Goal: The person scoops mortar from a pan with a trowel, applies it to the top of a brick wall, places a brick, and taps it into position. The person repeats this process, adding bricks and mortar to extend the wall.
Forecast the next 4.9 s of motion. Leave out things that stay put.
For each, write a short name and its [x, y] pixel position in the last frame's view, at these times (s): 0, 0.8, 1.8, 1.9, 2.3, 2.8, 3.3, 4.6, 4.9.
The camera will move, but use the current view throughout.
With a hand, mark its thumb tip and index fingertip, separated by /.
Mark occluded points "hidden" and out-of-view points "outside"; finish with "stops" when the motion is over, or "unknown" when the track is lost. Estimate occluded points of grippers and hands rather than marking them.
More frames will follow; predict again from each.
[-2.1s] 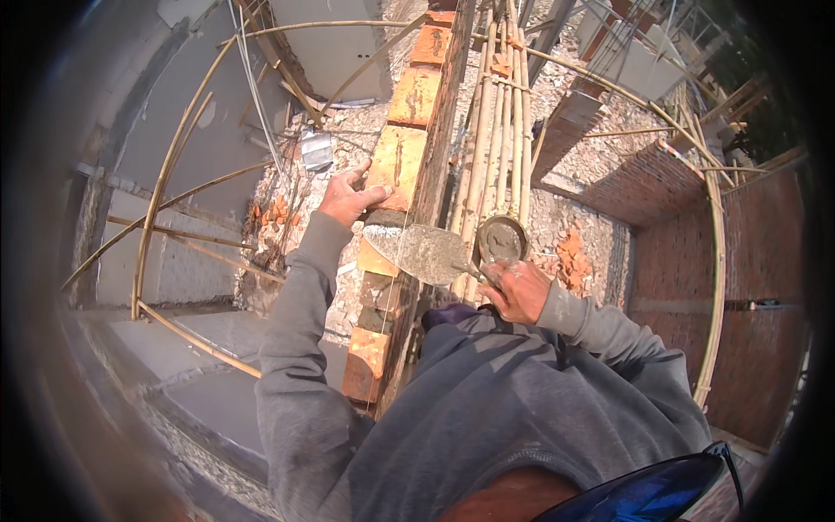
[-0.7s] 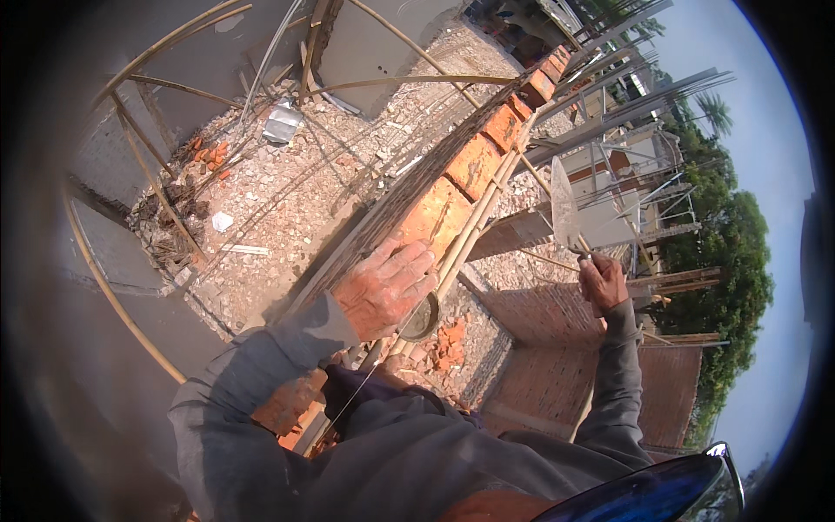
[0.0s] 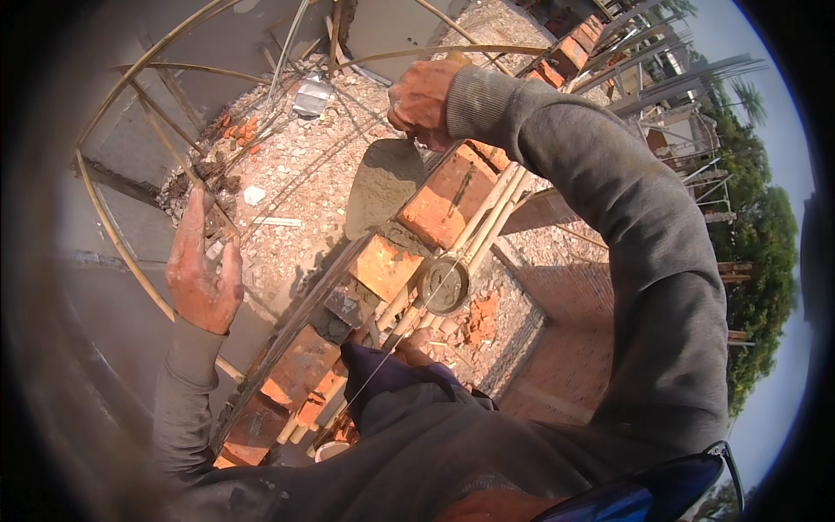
steel trowel with wooden handle: [388, 189] [521, 224] [475, 360] [476, 349] [470, 320] [437, 278] [442, 303] [435, 292] [448, 291]
left hand: [225, 243]/[199, 183] [252, 216]/[272, 141] [537, 279]/[545, 262] [483, 277]/[484, 261] [384, 276]/[382, 265] [426, 311]/[422, 307] [427, 298]/[418, 296] [416, 291]/[409, 288] [419, 289]/[411, 287]
right hand: [433, 126]/[424, 123] [532, 272]/[539, 277] [468, 371]/[465, 371] [471, 364]/[468, 364] [468, 349]/[468, 348] [437, 292]/[439, 290] [439, 317]/[445, 311] [413, 304]/[420, 303] [441, 321]/[444, 320]

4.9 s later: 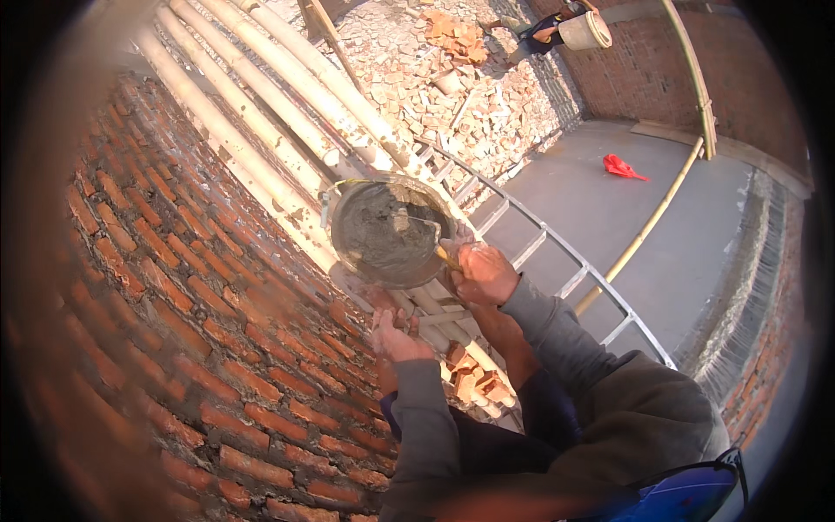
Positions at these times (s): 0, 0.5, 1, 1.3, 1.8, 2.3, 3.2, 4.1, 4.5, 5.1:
steel trowel with wooden handle: [402, 222] [397, 249] [407, 229] [413, 243] [415, 207] [427, 217] [414, 240] hidden hidden hidden
right hand: [457, 273]/[458, 258] [423, 311]/[417, 284] [407, 280]/[406, 282] [425, 308]/[429, 310] [443, 277]/[436, 251] [470, 278]/[470, 252] [450, 281]/[466, 271] unknown

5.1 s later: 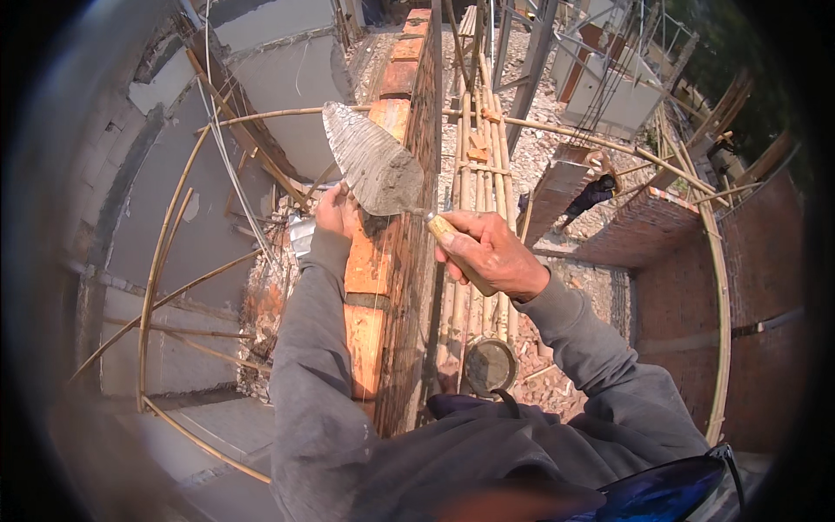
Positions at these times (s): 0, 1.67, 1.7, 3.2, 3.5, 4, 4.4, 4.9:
steel trowel with wooden handle: [381, 170] [421, 202] [429, 204] [395, 146] [380, 157] [372, 163] [383, 151] [358, 153]
left hand: [336, 185]/[353, 174] [348, 186]/[360, 174] [347, 186]/[359, 173] [346, 167]/[355, 155] [347, 166]/[355, 152] [348, 163]/[360, 151] [352, 165]/[358, 148] [339, 169]/[345, 152]
right hand: [445, 249]/[437, 248] [484, 259]/[478, 238] [487, 259]/[482, 238] [464, 152]/[464, 140] [455, 143]/[456, 137] [436, 141]/[434, 134] [458, 141]/[454, 130] [416, 131]/[415, 123]

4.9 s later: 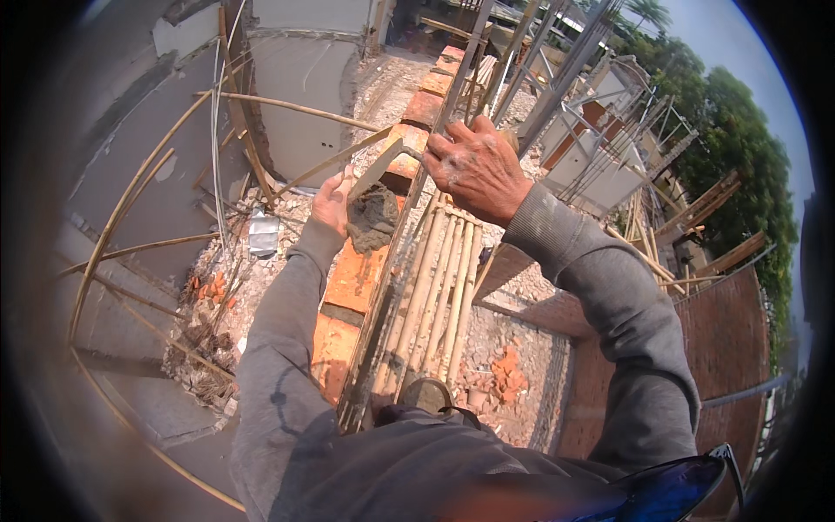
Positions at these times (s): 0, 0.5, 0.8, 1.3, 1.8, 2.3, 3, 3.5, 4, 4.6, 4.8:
steel trowel with wooden handle: [378, 168] [352, 190] [353, 192] [385, 156] [436, 157] [389, 265] [473, 420] [476, 435] [465, 431] [453, 426] [440, 405]
left hand: [341, 177]/[350, 163] [333, 180]/[354, 173] [341, 188]/[354, 180] [342, 185]/[357, 173] [356, 189]/[353, 175] [364, 199]/[348, 175] [323, 229]/[288, 191] [480, 409]/[499, 377] [655, 399]/[685, 388] [442, 395]/[449, 376] [400, 449]/[399, 436]
right hand: [440, 166]/[441, 158] [382, 177]/[390, 172] [382, 174]/[395, 170] [435, 164]/[439, 159] [512, 202]/[511, 191] [413, 310]/[407, 325] [483, 444]/[488, 442] [476, 464]/[481, 457] [468, 463]/[471, 458] [458, 454]/[462, 450] [445, 419]/[447, 416]

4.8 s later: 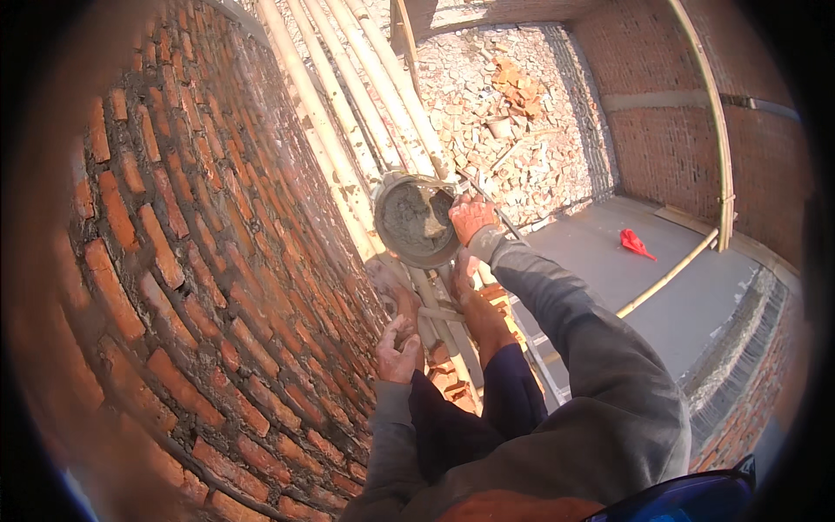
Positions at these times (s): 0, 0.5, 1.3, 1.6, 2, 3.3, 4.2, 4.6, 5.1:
steel trowel with wooden handle: [440, 209] [442, 212] [436, 241] [456, 250] hidden [89, 396] [76, 428] hidden [136, 307]
left hand: [413, 337]/[402, 316] [444, 357]/[440, 343] [421, 361]/[418, 343] [426, 354]/[416, 333] [349, 358]/[336, 342] unknown
right hand: [460, 226]/[459, 217] [456, 250]/[466, 245] [447, 279]/[457, 266] [493, 309]/[496, 285] outside [185, 463]/[194, 453] [134, 465]/[157, 475] [161, 473]/[188, 465] [243, 340]/[243, 312]

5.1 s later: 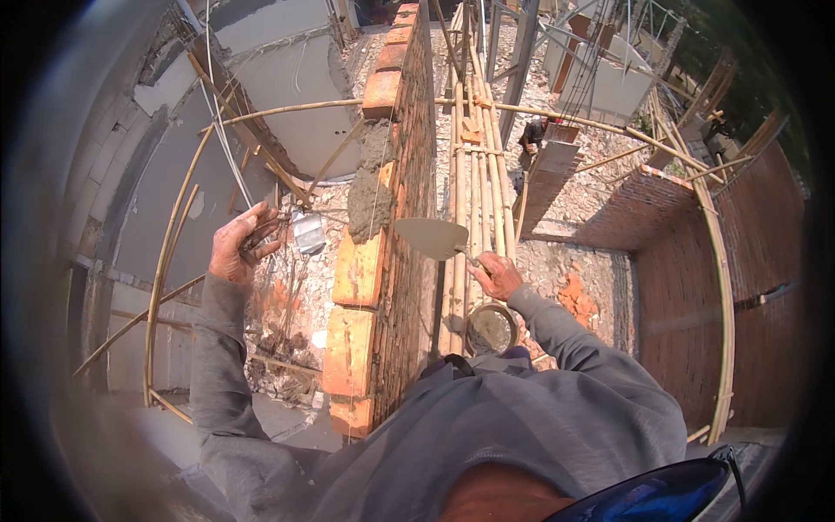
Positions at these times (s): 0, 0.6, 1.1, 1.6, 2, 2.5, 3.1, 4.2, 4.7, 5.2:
steel trowel with wooden handle: [434, 238] [409, 184] [495, 335] [497, 338] [496, 348] [491, 349] [508, 287] [319, 197] [359, 179] [376, 101]
left hand: [248, 219]/[263, 204] [240, 491]/[210, 430] [447, 361]/[435, 342] [465, 397]/[461, 391] [444, 394]/[441, 389] [452, 390]/[445, 386] [419, 413]/[415, 410] [439, 435]/[433, 436] [440, 435]/[435, 436] [431, 432]/[427, 434]
right hand: [474, 272]/[480, 265] [443, 202]/[456, 207] [509, 367]/[513, 364] [503, 345]/[504, 343] [488, 368]/[496, 367] [492, 374]/[498, 370] [542, 328]/[545, 317] [398, 168]/[384, 165] [402, 154]/[402, 146] [426, 92]/[426, 89]

